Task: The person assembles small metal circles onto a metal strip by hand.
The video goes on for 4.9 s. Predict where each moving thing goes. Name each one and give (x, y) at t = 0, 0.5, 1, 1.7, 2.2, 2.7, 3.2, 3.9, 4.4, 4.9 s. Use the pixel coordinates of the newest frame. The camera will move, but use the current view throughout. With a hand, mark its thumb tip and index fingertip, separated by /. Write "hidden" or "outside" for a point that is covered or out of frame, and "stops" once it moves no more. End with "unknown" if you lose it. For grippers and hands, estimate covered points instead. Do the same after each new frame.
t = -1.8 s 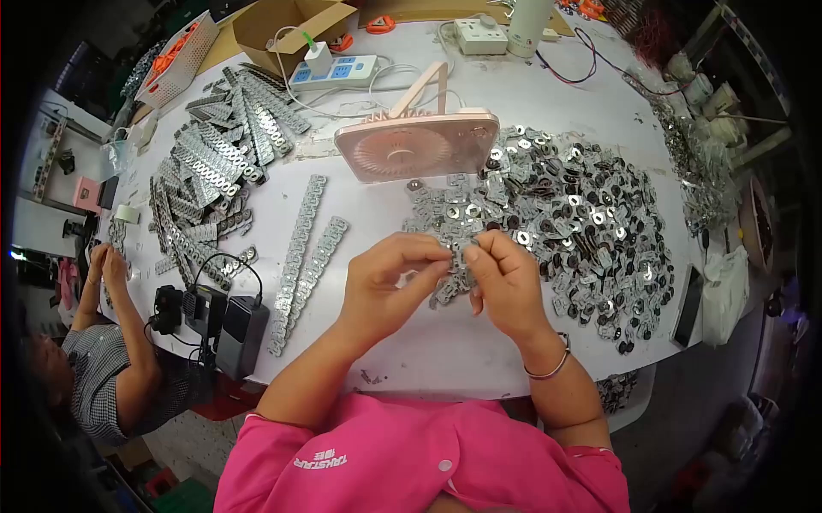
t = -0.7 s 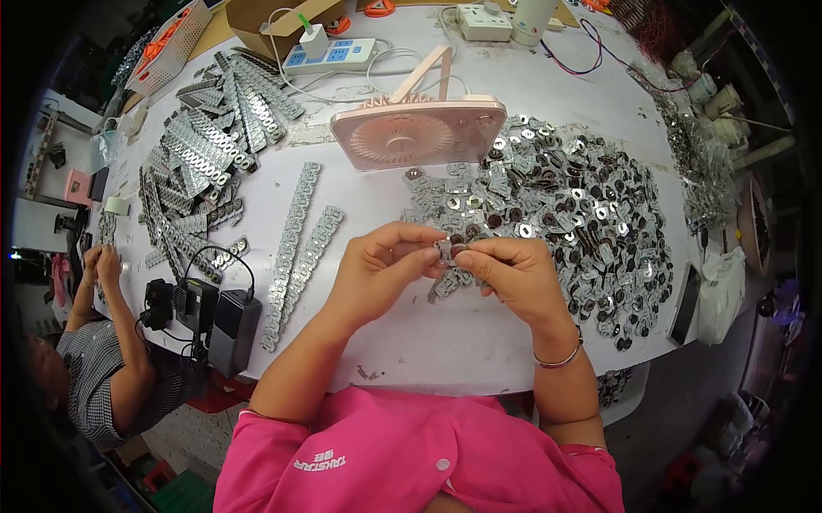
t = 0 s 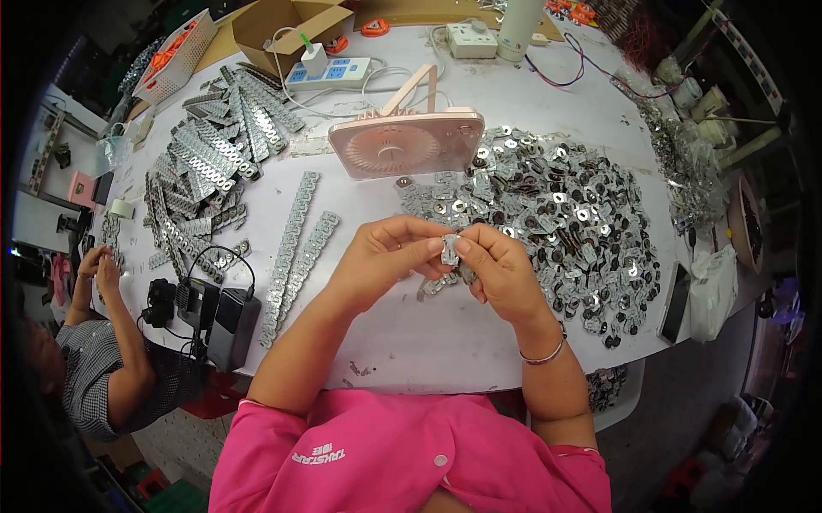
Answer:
long metal strip: (289, 250) (289, 250) (289, 250) (330, 237) (347, 301) (372, 301) (358, 300) (363, 293) (369, 289) (374, 265)
short metal strip piece: (451, 249) (453, 239) (444, 247) (392, 276) hidden hidden hidden hidden hidden hidden
left hand: (438, 251)/(448, 239) (438, 255)/(433, 228) (435, 255)/(427, 236) (344, 252)/(335, 210) (401, 296)/(401, 279) (416, 298)/(416, 286) (426, 279)/(422, 270) (424, 267)/(419, 256) (429, 269)/(431, 259) (421, 261)/(424, 244)
right hand: (458, 241)/(452, 254) (463, 227)/(454, 241) (476, 234)/(478, 239) (463, 235)/(460, 238) (435, 280)/(438, 282) (448, 268)/(442, 278) (458, 256)/(461, 268) (456, 250)/(448, 261) (476, 235)/(467, 245) (467, 247)/(464, 247)

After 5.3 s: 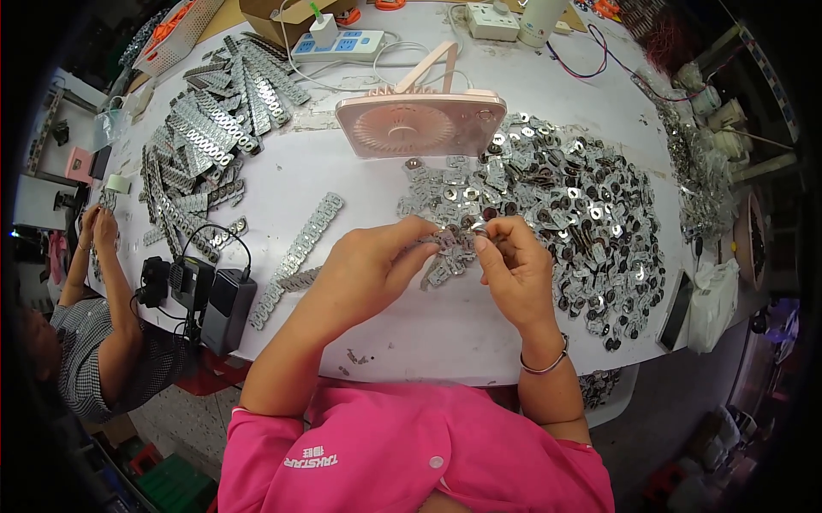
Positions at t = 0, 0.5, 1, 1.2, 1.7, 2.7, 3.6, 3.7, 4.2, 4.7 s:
long metal strip: (379, 255) (379, 258) (377, 260) (374, 258) (378, 259) (375, 281) (363, 277) (363, 276) (383, 275) (379, 280)
left hand: (429, 253)/(426, 240) (434, 258)/(443, 237) (435, 252)/(443, 234) (437, 246)/(442, 228) (420, 245)/(429, 224) (433, 287)/(422, 278) (430, 280)/(431, 269) (427, 276)/(430, 266) (437, 269)/(449, 249) (421, 277)/(415, 274)
right hand: (482, 240)/(484, 237) (484, 236)/(476, 237) (486, 240)/(482, 242) (488, 239)/(484, 241) (490, 231)/(490, 233) (476, 264)/(473, 270) (458, 257)/(459, 264) (459, 258)/(459, 265) (469, 245)/(470, 257) (462, 269)/(460, 266)

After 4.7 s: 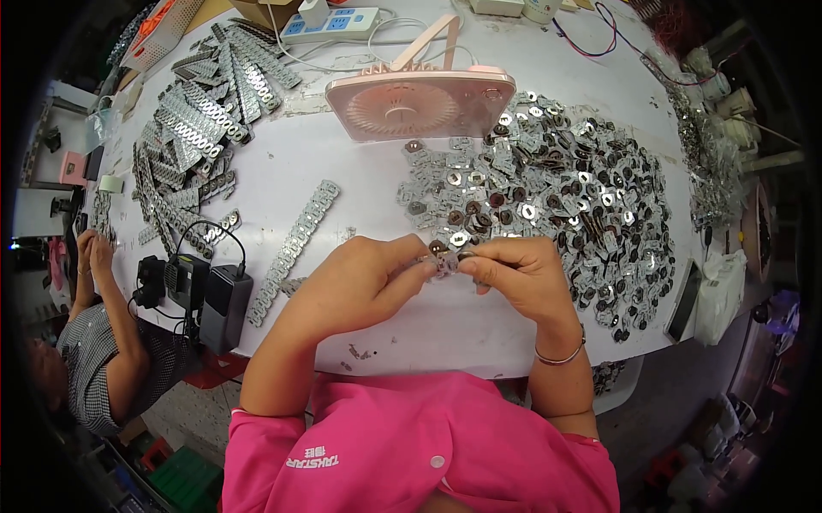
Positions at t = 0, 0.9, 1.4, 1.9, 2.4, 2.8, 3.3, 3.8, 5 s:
long metal strip: (379, 273) (388, 277) (377, 261) (381, 261) (413, 264) (408, 286) (384, 256) (393, 248) (388, 255)
left hand: (423, 270)/(417, 266) (417, 289)/(409, 294) (428, 258)/(432, 245) (430, 258)/(444, 239) (416, 273)/(406, 272) (424, 295)/(416, 303) (426, 250)/(430, 237) (418, 259)/(435, 227) (432, 259)/(432, 245)
right hand: (467, 260)/(465, 257) (445, 279)/(440, 282) (461, 249)/(464, 257) (472, 234)/(470, 246) (458, 275)/(455, 277) (449, 276)/(439, 287) (466, 244)/(466, 259) (492, 223)/(496, 223) (463, 250)/(468, 258)

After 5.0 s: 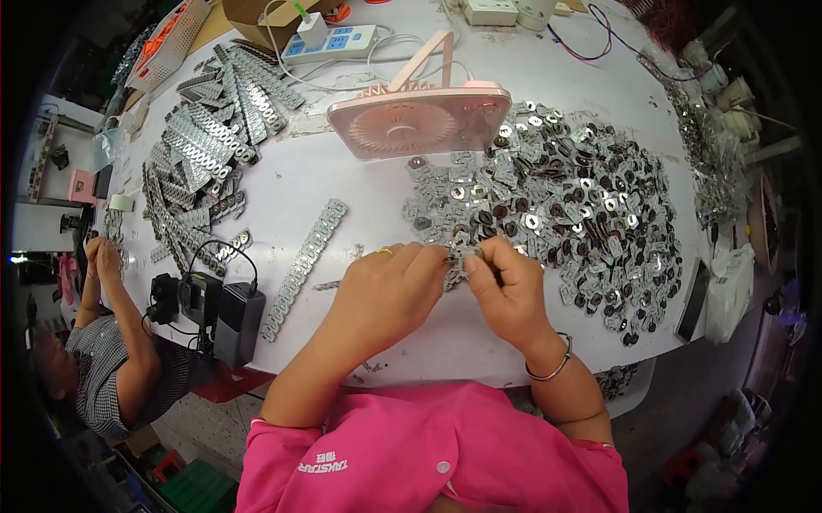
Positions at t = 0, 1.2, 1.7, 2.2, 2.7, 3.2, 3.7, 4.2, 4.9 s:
long metal strip: (396, 269) (422, 283) (448, 260) (461, 258) (462, 246) (414, 276) (415, 289) (454, 247) (426, 280)
left hand: (438, 272)/(438, 258) (422, 291)/(419, 280) (443, 277)/(445, 260) (446, 278)/(454, 260) (444, 274)/(457, 247) (418, 286)/(423, 258) (432, 314)/(432, 291) (442, 255)/(442, 244) (427, 287)/(433, 262)
right hand: (468, 261)/(473, 269) (460, 281)/(460, 287) (472, 256)/(473, 270) (478, 253)/(483, 272) (480, 248)/(484, 262) (469, 278)/(466, 276) (462, 285)/(457, 306) (475, 253)/(480, 269) (466, 283)/(469, 285)

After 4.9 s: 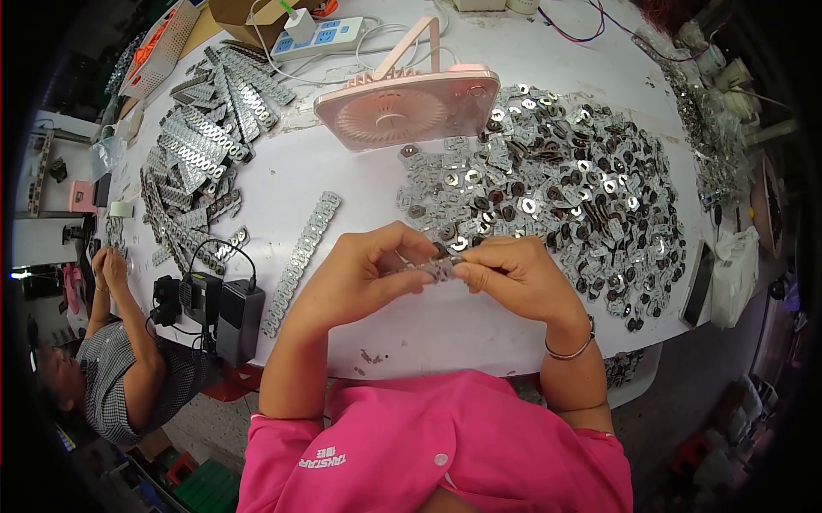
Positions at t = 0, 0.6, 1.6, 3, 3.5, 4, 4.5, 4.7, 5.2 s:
long metal strip: (421, 269) (418, 271) (457, 232) (455, 241) (420, 237) (419, 255) (418, 263) (421, 252) (457, 242)
left hand: (422, 277)/(428, 251) (433, 290)/(441, 275) (443, 252)/(446, 235) (432, 250)/(436, 238) (412, 251)/(417, 231) (428, 262)/(431, 243) (428, 269)/(427, 257) (436, 256)/(439, 242) (439, 257)/(447, 241)
right hand: (462, 271)/(466, 273) (463, 256)/(465, 279) (475, 223)/(477, 238) (464, 242)/(469, 259) (472, 237)/(478, 232) (466, 257)/(467, 251) (459, 255)/(448, 263) (474, 234)/(466, 245) (471, 235)/(470, 248)

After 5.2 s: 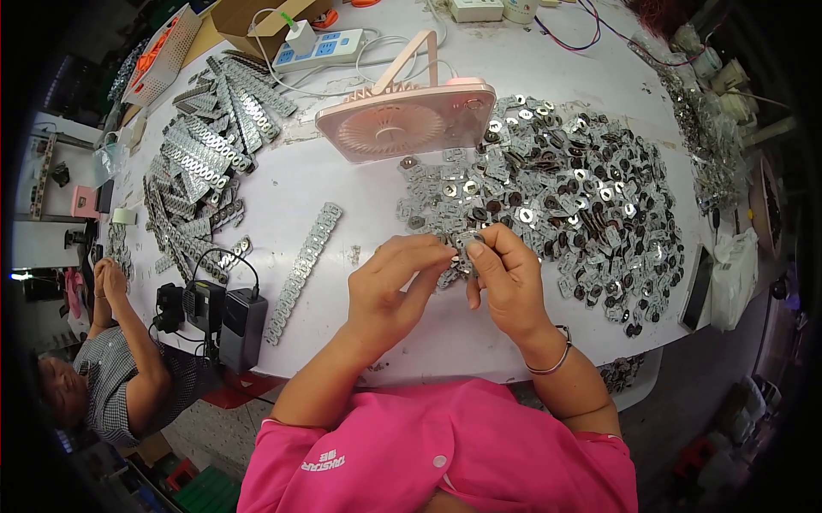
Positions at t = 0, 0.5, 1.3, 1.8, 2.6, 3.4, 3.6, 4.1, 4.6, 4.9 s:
long metal strip: (456, 253) (418, 258) (423, 262) (448, 243) (433, 261) (447, 245) (451, 249) (446, 250) (458, 247) (459, 246)
left hand: (439, 267)/(446, 251) (426, 260)/(426, 248) (429, 267)/(428, 256) (425, 252)/(426, 240) (426, 260)/(426, 249) (424, 252)/(424, 238) (438, 260)/(443, 246) (434, 256)/(432, 243) (442, 263)/(445, 244) (436, 258)/(442, 242)
right hand: (470, 245)/(469, 258) (460, 265)/(458, 259) (460, 258)/(448, 264) (465, 246)/(462, 257) (458, 266)/(452, 269) (463, 246)/(458, 260) (466, 244)/(460, 256) (466, 256)/(458, 250) (475, 242)/(468, 253) (467, 248)/(465, 261)

